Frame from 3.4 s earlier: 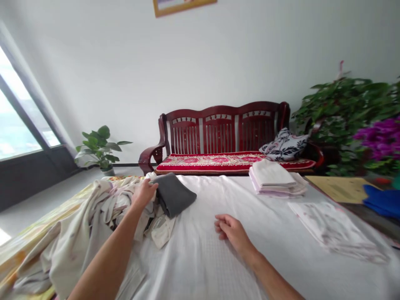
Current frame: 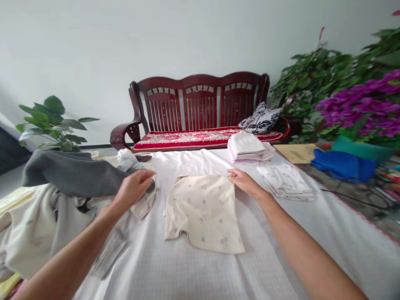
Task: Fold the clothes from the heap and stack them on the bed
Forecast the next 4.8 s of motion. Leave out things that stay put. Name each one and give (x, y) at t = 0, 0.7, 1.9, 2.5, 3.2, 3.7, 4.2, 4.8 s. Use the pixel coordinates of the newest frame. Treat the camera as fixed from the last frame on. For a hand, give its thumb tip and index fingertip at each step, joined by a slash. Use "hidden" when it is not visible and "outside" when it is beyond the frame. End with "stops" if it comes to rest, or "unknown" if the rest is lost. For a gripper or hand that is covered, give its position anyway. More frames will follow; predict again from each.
dark grey garment: (78, 174) (78, 174) (80, 175) (43, 191) (43, 185) stops
cream patterned shirt with purple collar: (203, 212) (200, 201) (197, 205) (198, 207) (196, 201) (194, 170) (205, 199) (203, 203)
left hand: (151, 178)/(154, 175) (156, 188)/(161, 184) (130, 186)/(141, 178) (86, 187)/(86, 176) (159, 180)/(160, 182) (101, 124)/(109, 128) (153, 154)/(151, 160) (173, 165)/(176, 159)
right hand: (230, 178)/(226, 172) (253, 183)/(245, 186) (219, 190)/(216, 187) (216, 190)/(217, 193) (231, 187)/(233, 186) (266, 124)/(268, 132) unknown

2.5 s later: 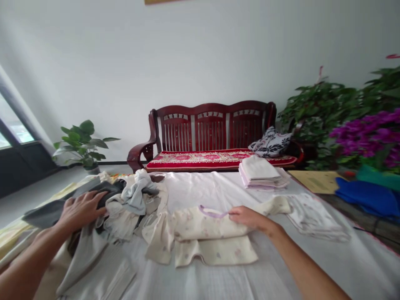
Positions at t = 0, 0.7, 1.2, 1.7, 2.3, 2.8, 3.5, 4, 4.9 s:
cream patterned shirt with purple collar: (209, 235) (208, 228) (211, 197) (219, 227) (215, 228) (214, 228) (216, 230) (221, 228) (221, 228)
left hand: (105, 203)/(106, 192) (172, 201)/(173, 203) (137, 152)/(141, 154) (169, 175)/(167, 181) (186, 186)/(188, 180) (179, 234)/(180, 224) (176, 256)/(180, 241) (210, 243)/(209, 222) (212, 222)/(212, 207)
right hand: (230, 216)/(231, 220) (246, 214)/(248, 213) (280, 156)/(282, 163) unknown

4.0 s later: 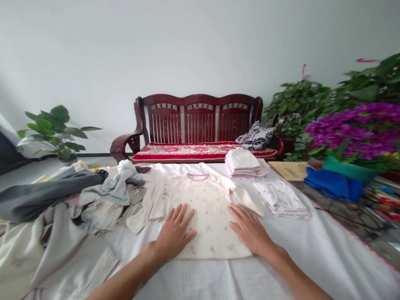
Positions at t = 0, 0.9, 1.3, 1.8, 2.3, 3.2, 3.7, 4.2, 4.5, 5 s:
left hand: (194, 229)/(194, 210) (197, 211)/(197, 197) (188, 183)/(184, 181) (186, 178)/(186, 178) (191, 185)/(184, 172) (200, 195)/(198, 183) (198, 196)/(204, 190) (204, 199)/(206, 188) (192, 185)/(195, 182) (149, 204)/(163, 205)
right hand: (231, 221)/(227, 209) (234, 185)/(234, 183) (231, 183)/(227, 182) (230, 192)/(224, 187) (224, 178)/(222, 179) (215, 189)/(216, 179) (215, 188)/(210, 182) (215, 188)/(213, 180) stops

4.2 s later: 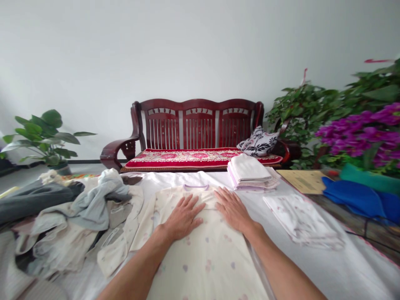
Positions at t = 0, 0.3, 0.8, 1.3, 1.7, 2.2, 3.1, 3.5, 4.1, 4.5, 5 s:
left hand: (203, 219)/(206, 204) (188, 201)/(192, 196) (131, 229)/(150, 229) (151, 209)/(151, 213) (195, 186)/(196, 182) (183, 200)/(185, 193) (193, 206)/(194, 192) (179, 207)/(179, 194) (167, 190)/(174, 187) (169, 188)/(176, 189) (168, 187)/(168, 190)
right hand: (217, 204)/(214, 193) (217, 205)/(216, 193) (218, 202)/(216, 196) (220, 200)/(215, 200) (216, 194)/(210, 194) (219, 193)/(218, 198) (209, 199)/(207, 188) (217, 206)/(216, 193) (219, 205)/(215, 195) (218, 207)/(211, 197) (218, 207)/(211, 197)

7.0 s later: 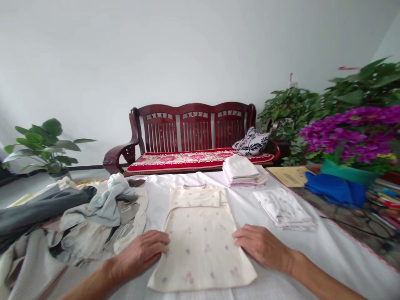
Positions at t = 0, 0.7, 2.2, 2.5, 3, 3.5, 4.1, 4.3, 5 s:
cream patterned shirt with purple collar: (200, 233) (197, 210) (196, 195) (196, 194) (193, 196) (195, 194) (208, 191) (214, 190) (214, 192)
left hand: (160, 250)/(168, 255) (166, 217)/(165, 205) (172, 185)/(171, 181) (187, 190)/(190, 184) (173, 194)/(170, 189) unknown

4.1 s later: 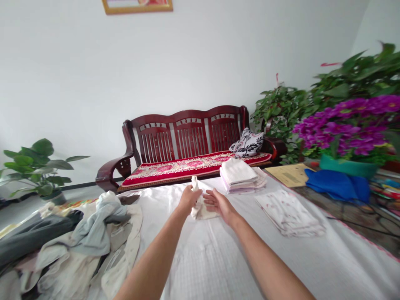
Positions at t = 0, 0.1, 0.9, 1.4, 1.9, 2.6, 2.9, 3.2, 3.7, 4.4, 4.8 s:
cream patterned shirt with purple collar: (204, 203) (211, 202) (212, 202) (208, 201) (203, 203) (292, 202) (289, 205) (286, 209) (282, 211) (288, 210) (288, 210)
cream patterned pants: (127, 248) (127, 248) (127, 248) (127, 248) (127, 248) (127, 248) (127, 248) (127, 248) (127, 248) (127, 248) (118, 249)
left hand: (204, 190)/(200, 190) (212, 191)/(211, 193) unknown
right hand: (211, 190)/(203, 192) (213, 188)/(204, 194) (222, 201)/(222, 193) (218, 198)/(223, 190) (211, 202)/(211, 197) (290, 183)/(283, 189) unknown

